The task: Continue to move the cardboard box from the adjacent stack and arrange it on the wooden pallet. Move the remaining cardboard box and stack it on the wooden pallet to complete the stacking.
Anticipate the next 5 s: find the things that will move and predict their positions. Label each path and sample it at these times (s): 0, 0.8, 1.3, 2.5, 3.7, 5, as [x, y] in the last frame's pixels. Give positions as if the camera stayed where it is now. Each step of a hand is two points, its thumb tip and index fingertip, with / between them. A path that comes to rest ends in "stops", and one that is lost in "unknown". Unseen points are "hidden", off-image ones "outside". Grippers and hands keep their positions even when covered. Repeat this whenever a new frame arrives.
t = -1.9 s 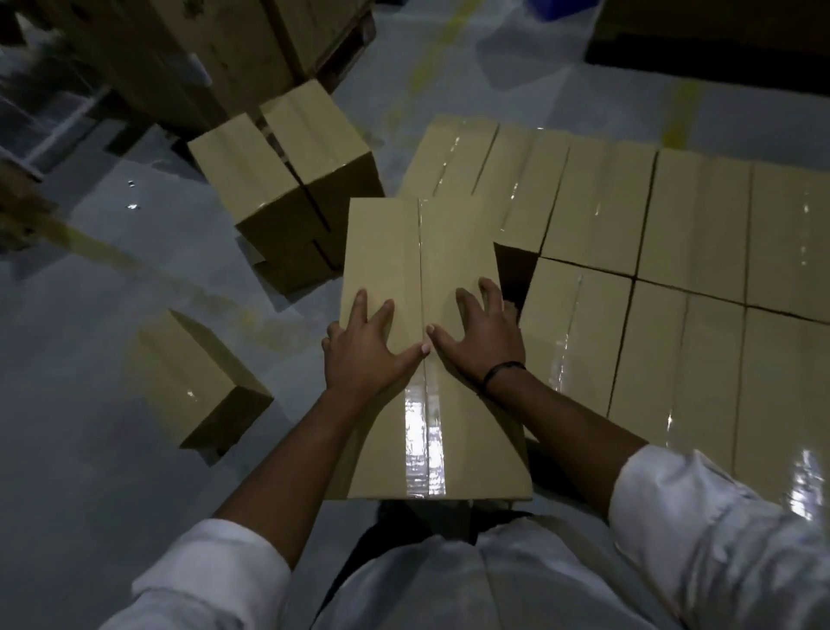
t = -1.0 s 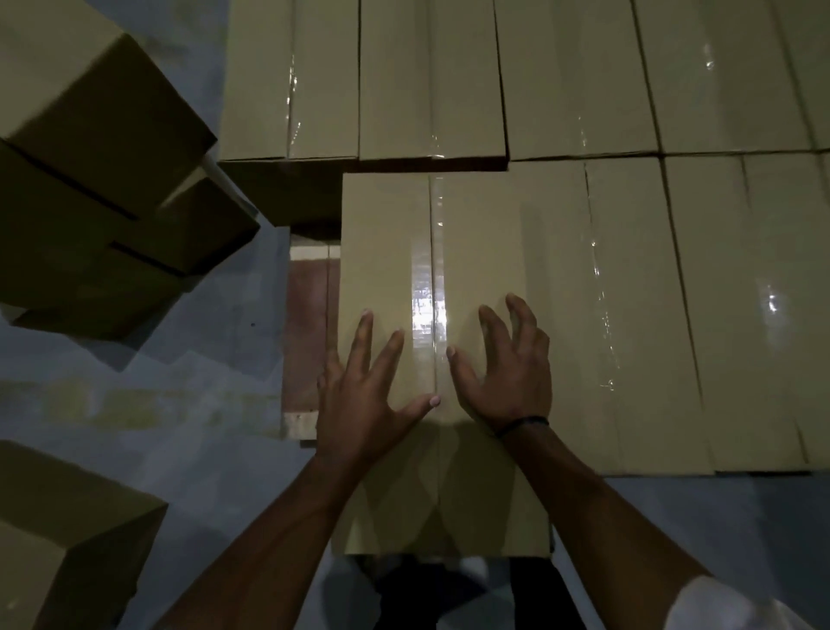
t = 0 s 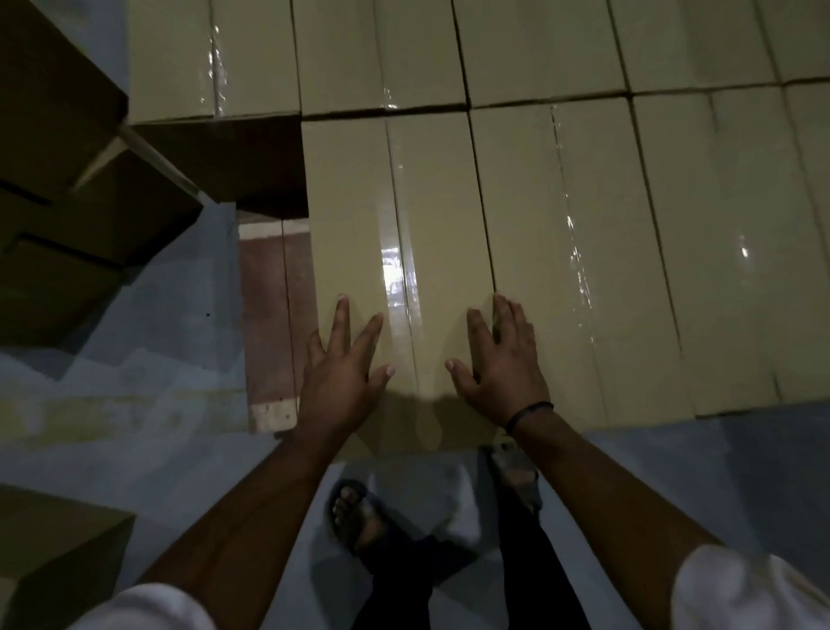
taped brown cardboard box: [49, 552] [49, 552] [49, 552] [49, 552] [49, 552] [29, 533]
left hand: [394, 366]/[378, 313] [354, 458]/[382, 383] [344, 448]/[384, 377] outside unknown
right hand: [453, 360]/[476, 310] [462, 452]/[492, 361] [464, 446]/[494, 359] unknown

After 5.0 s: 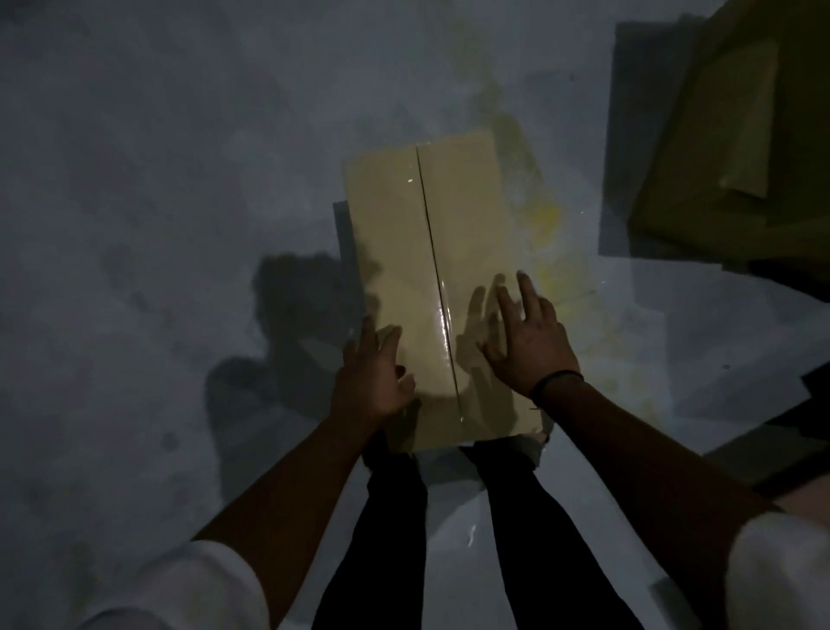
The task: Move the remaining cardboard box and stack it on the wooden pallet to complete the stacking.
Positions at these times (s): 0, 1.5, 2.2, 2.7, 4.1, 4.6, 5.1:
taped brown cardboard box: [438, 292] [596, 395] [781, 575] outside outside outside outside
left hand: [414, 374]/[395, 325] [704, 524]/[751, 367] outside outside outside outside outside
right hand: [480, 339]/[504, 284] [736, 478]/outside outside outside outside outside outside

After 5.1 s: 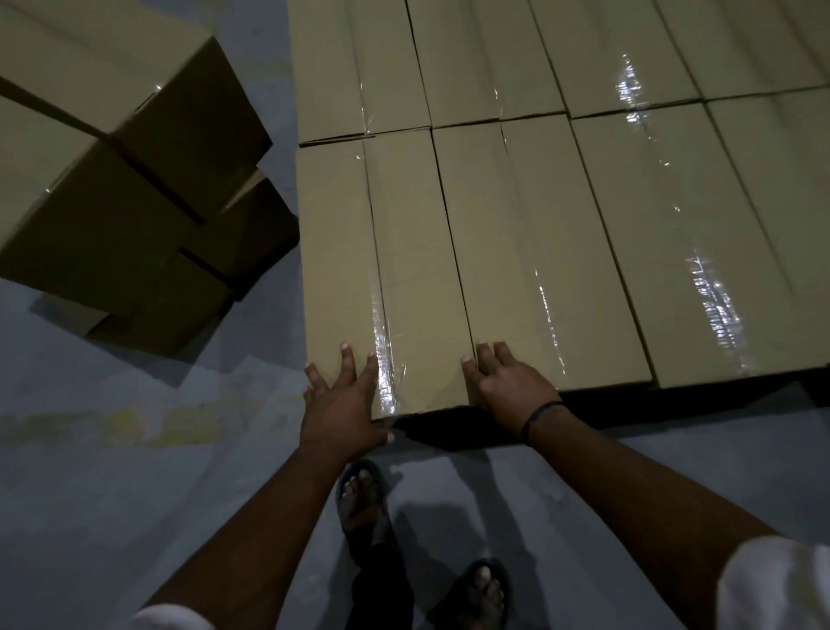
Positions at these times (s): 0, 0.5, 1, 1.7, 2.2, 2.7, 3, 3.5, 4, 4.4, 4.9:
taped brown cardboard box: [381, 273] [382, 272] [388, 256] stops
taped brown cardboard box: [136, 84] [136, 84] [136, 84] [136, 84] [136, 84] [136, 84] [136, 84] [136, 84] [108, 80] [112, 62] outside
left hand: [394, 437]/[372, 351] [384, 424]/[364, 348] outside outside outside outside outside outside [46, 43]/[18, 41] [58, 23]/[20, 5] outside
right hand: [489, 377]/[469, 341] [467, 400]/[465, 367] [114, 522]/[172, 407] outside outside outside outside outside [79, 23]/outside [66, 9]/outside outside

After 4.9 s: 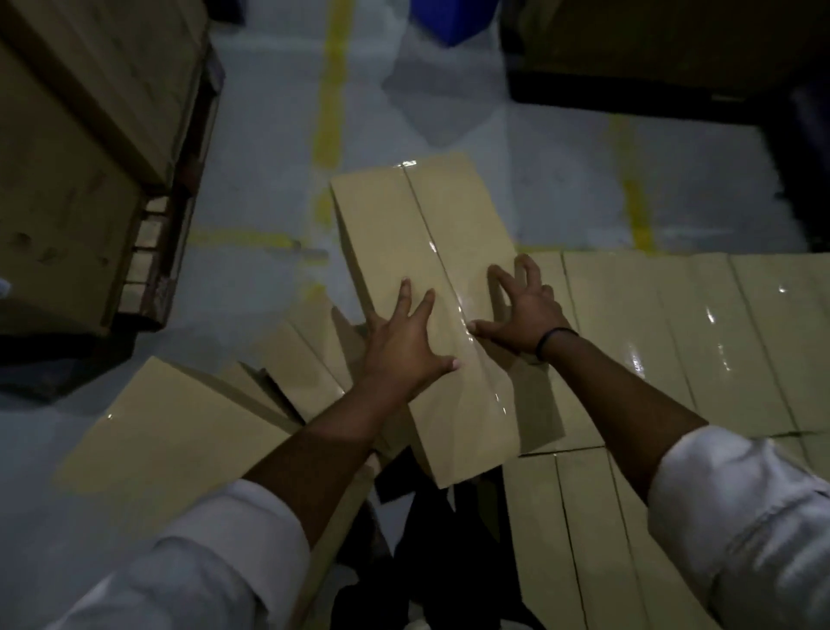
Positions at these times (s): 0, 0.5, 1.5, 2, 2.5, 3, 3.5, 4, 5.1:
taped brown cardboard box: [447, 312] [587, 322] [580, 326] [579, 327] [576, 325] [578, 328] stops
left hand: [463, 362]/[429, 287] [591, 373]/[578, 300] [595, 374]/[579, 306] [585, 372]/[574, 309] [585, 470]/[601, 418] [556, 467]/[565, 415] [473, 479]/[458, 420] [432, 605]/[395, 535] outside/[128, 603]
right hand: [466, 327]/[492, 265] [613, 342]/[644, 290] [614, 346]/[640, 299] [608, 346]/[635, 301] [623, 410]/[658, 380] [608, 423]/[631, 394] [513, 458]/[532, 412] [468, 562]/[474, 496] [253, 564]/[253, 504]

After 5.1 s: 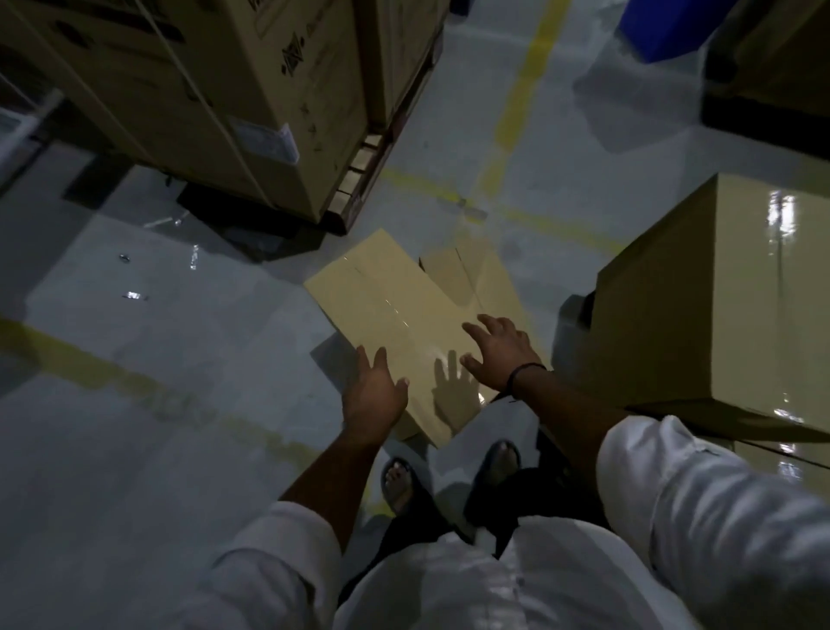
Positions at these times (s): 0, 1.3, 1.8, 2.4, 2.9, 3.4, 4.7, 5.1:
taped brown cardboard box: [405, 331] [471, 346] [548, 421] [623, 599] outside outside outside outside
left hand: [405, 377]/[380, 350] [500, 373]/[446, 312] [597, 474]/[532, 380] outside/[622, 594] outside outside outside outside
right hand: [465, 357]/[468, 324] [482, 351]/[508, 300] [568, 441]/[606, 378] outside/[715, 573] outside outside outside outside

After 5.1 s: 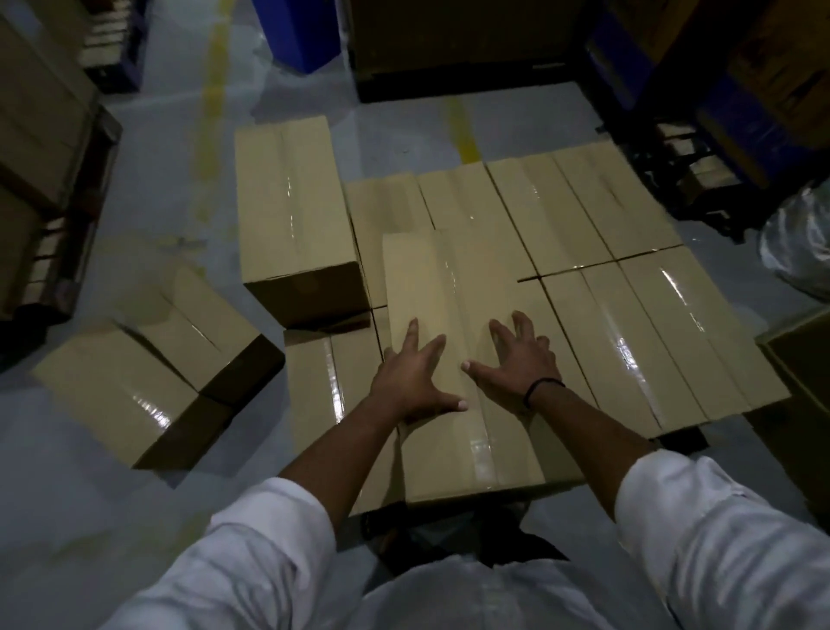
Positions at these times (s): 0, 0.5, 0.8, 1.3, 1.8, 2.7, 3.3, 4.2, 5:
taped brown cardboard box: [467, 357] [442, 300] [435, 298] [431, 287] [408, 227] [397, 189] [395, 187] [397, 201] [397, 201]
left hand: [469, 407]/[441, 334] [443, 342]/[419, 291] [463, 395]/[441, 326] [446, 399]/[429, 338] [394, 323]/[369, 270] [358, 272]/[358, 238] [357, 268]/[358, 235] [368, 344]/[357, 323] [293, 462]/[281, 448]
right hand: [464, 364]/[493, 323] [452, 315]/[466, 273] [463, 362]/[466, 309] [477, 384]/[465, 336] [440, 308]/[429, 270] [428, 260]/[415, 227] [427, 259]/[413, 226] [400, 319]/[391, 281] [333, 441]/[319, 387]

